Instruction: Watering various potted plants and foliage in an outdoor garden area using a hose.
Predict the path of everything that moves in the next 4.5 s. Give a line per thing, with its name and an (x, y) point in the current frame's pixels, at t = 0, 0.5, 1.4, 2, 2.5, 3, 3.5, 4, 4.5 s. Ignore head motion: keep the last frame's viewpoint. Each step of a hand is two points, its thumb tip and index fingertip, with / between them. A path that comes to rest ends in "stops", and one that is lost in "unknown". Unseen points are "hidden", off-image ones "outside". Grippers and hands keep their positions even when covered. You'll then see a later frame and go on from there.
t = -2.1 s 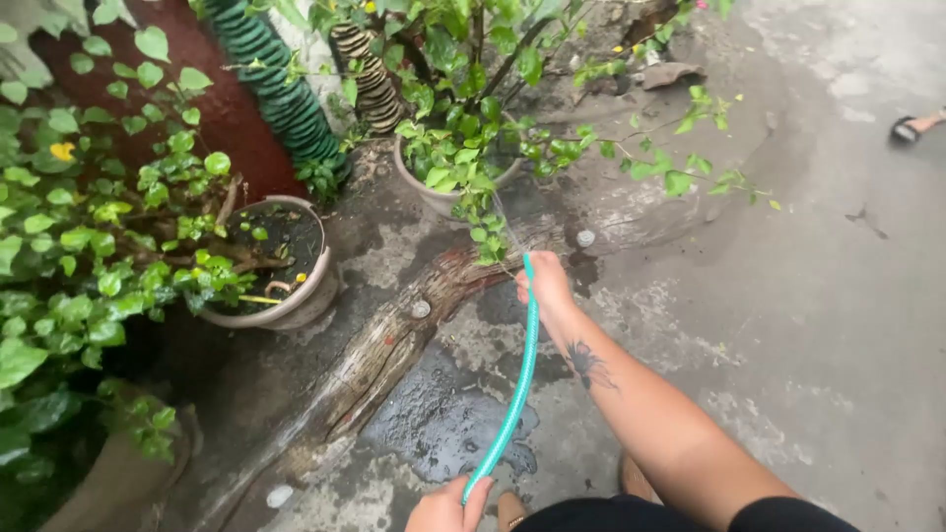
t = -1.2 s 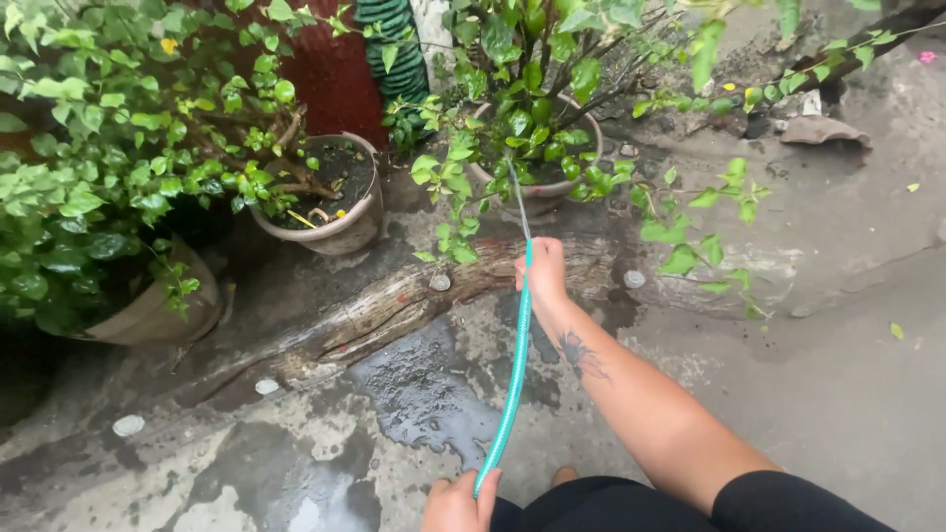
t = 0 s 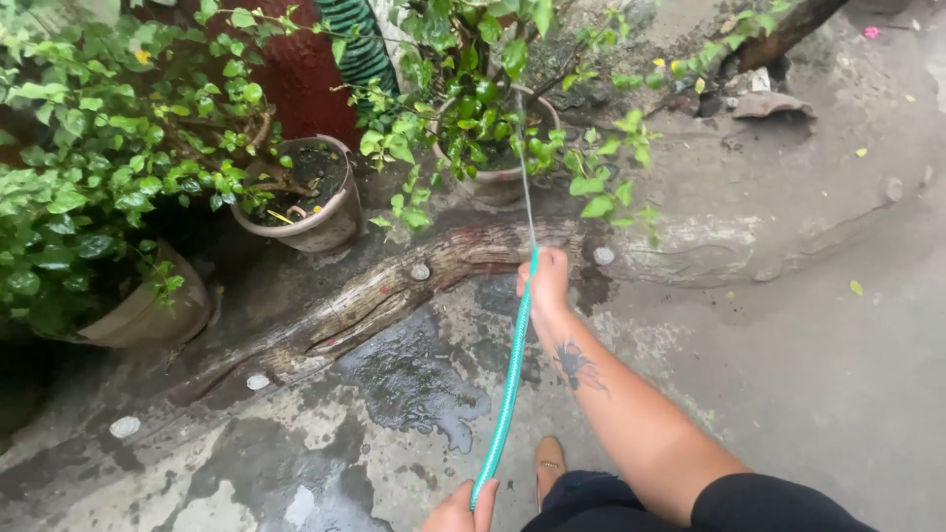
turquoise garden hose: (514, 374) (586, 379) (652, 356) (659, 338) (669, 336) (677, 334) (678, 330) stops
left hand: (495, 480)/(482, 511) (543, 490)/(524, 520) (603, 472)/(584, 502) (607, 455)/(585, 482) (613, 453)/(592, 476) (621, 448)/(601, 473) (627, 445)/(606, 470) stops
right hand: (545, 250)/(537, 254) (667, 232)/(656, 240) (740, 203)/(725, 207) (739, 184)/(723, 191) (748, 185)/(735, 190) (763, 181)/(746, 187) (773, 178)/(758, 185) (773, 172)/(758, 179) (792, 192)/(774, 199)

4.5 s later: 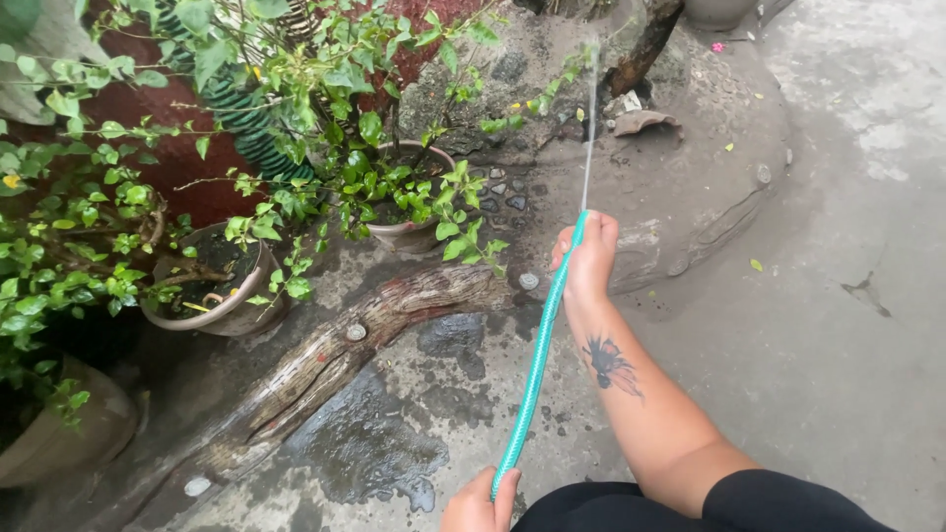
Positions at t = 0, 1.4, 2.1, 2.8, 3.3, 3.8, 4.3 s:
right hand: (596, 215)/(587, 222) (607, 199)/(595, 207) (610, 206)/(598, 212) (600, 215)/(589, 220) (597, 217)/(587, 222) (579, 217)/(568, 221) (587, 220)/(576, 223)

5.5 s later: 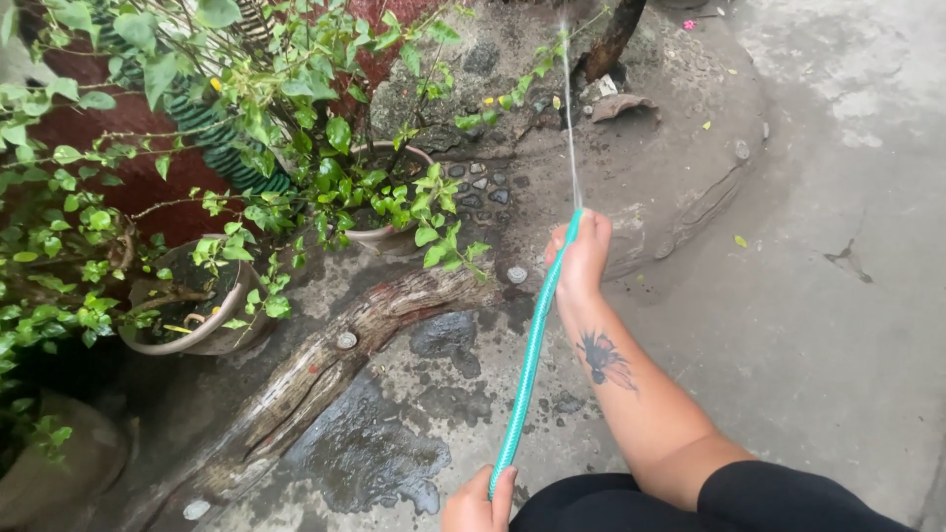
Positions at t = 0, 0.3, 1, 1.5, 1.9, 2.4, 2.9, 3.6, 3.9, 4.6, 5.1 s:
turquoise garden hose: (532, 352) (527, 358) (529, 348) (520, 368) (515, 382) (516, 371) (513, 374) (506, 373) (513, 365) (508, 381) (521, 373)
left hand: (512, 465)/(504, 497) (509, 467)/(502, 496) (510, 472)/(502, 501) (507, 484)/(502, 512) (505, 493)/(499, 523) (503, 486)/(495, 519) stops
right hand: (588, 214)/(579, 219) (579, 226)/(569, 234) (581, 195)/(569, 204) (541, 222)/(534, 229) (529, 249)/(519, 253) (542, 233)/(536, 246) (518, 229)/(503, 231) (518, 229)/(504, 232) (535, 212)/(523, 220) (532, 241)/(520, 251) (555, 238)/(545, 248)

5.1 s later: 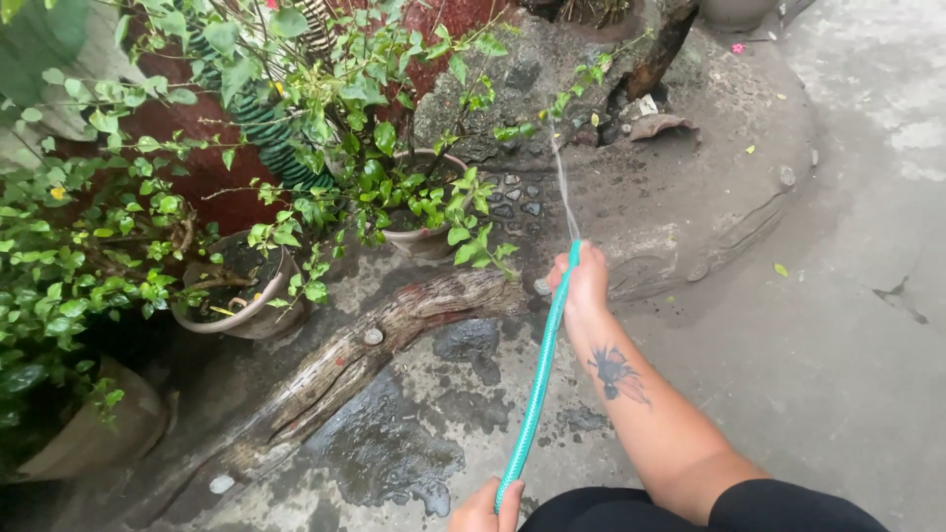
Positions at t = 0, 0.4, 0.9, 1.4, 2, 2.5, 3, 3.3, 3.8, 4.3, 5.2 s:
turquoise garden hose: (544, 372) (543, 363) (533, 357) (526, 357) (522, 360) (514, 361) (520, 359) (527, 360) (533, 367) (538, 375) (569, 373)
left hand: (520, 479)/(509, 510) (523, 473)/(513, 505) (515, 471)/(504, 500) (514, 472)/(506, 502) (517, 476)/(507, 506) (515, 471)/(513, 500) (520, 466)/(510, 500) (523, 468)/(510, 502) (524, 472)/(510, 506) (528, 475)/(523, 502) (544, 470)/(537, 500)
right hand: (587, 243)/(577, 253) (574, 228)/(565, 231) (545, 223)/(552, 237) (538, 224)/(536, 230) (518, 221)/(510, 230) (510, 219)/(509, 230) (508, 219)/(502, 223) (514, 224)/(509, 233) (534, 230)/(529, 239) (556, 239)/(551, 246) (614, 240)/(608, 247)

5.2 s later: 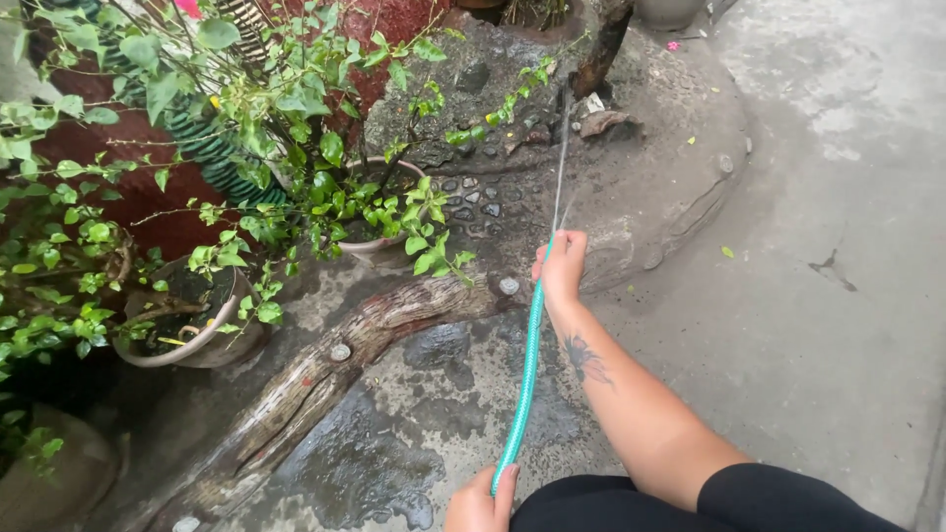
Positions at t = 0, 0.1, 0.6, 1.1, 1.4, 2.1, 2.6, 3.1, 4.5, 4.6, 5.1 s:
turquoise garden hose: (531, 365) (529, 365) (522, 377) (508, 367) (511, 385) (494, 377) (480, 370) (472, 369) (456, 384) (457, 385) (445, 384)
left hand: (514, 464)/(510, 494) (512, 465)/(512, 484) (509, 465)/(505, 493) (500, 470)/(491, 502) (503, 480)/(487, 515) (498, 493)/(480, 525) (489, 489)/(473, 524) (480, 490)/(465, 522) (472, 499)/outside (474, 498)/outside (463, 501)/outside
right hand: (564, 232)/(559, 239) (560, 232)/(556, 240) (549, 251)/(544, 259) (527, 230)/(522, 239) (485, 269)/(482, 281) (434, 244)/(435, 256) (436, 237)/(436, 246) (437, 233)/(436, 242) (385, 258)/(387, 268) (379, 265)/(383, 277) (386, 254)/(386, 263)

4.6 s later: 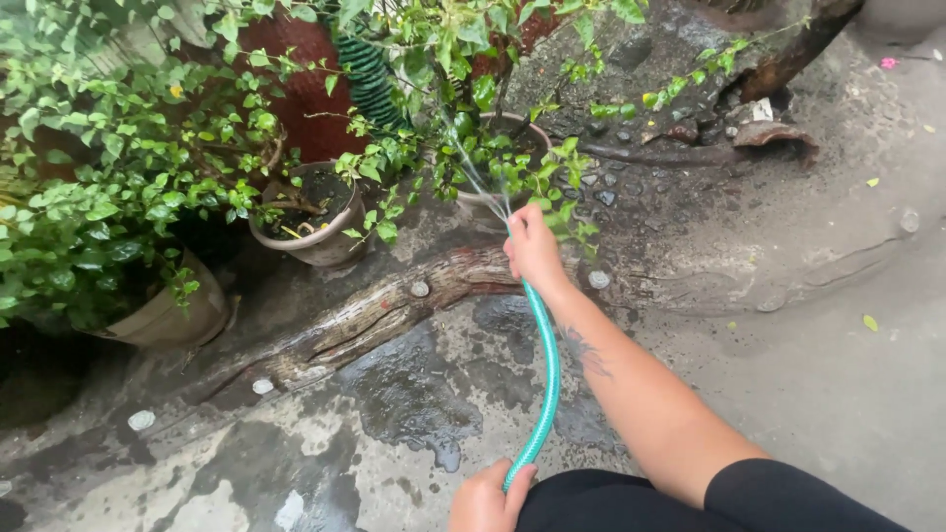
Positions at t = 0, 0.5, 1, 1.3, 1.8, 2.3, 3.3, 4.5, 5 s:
turquoise garden hose: (551, 355) (539, 349) (539, 349) (538, 354) (535, 342) (525, 357) (425, 430) (436, 437) (437, 437)
left hand: (532, 465)/(505, 492) (520, 463)/(497, 489) (516, 461)/(492, 493) (515, 456)/(492, 488) (511, 456)/(488, 488) (509, 465)/(485, 498) outside outside outside
right hand: (513, 215)/(512, 228) (525, 206)/(520, 216) (540, 208)/(534, 217) (529, 223)/(525, 227) (553, 187)/(544, 199) (504, 221)/(501, 232) (332, 303)/(339, 313) (361, 317)/(367, 325) (364, 310)/(370, 319)

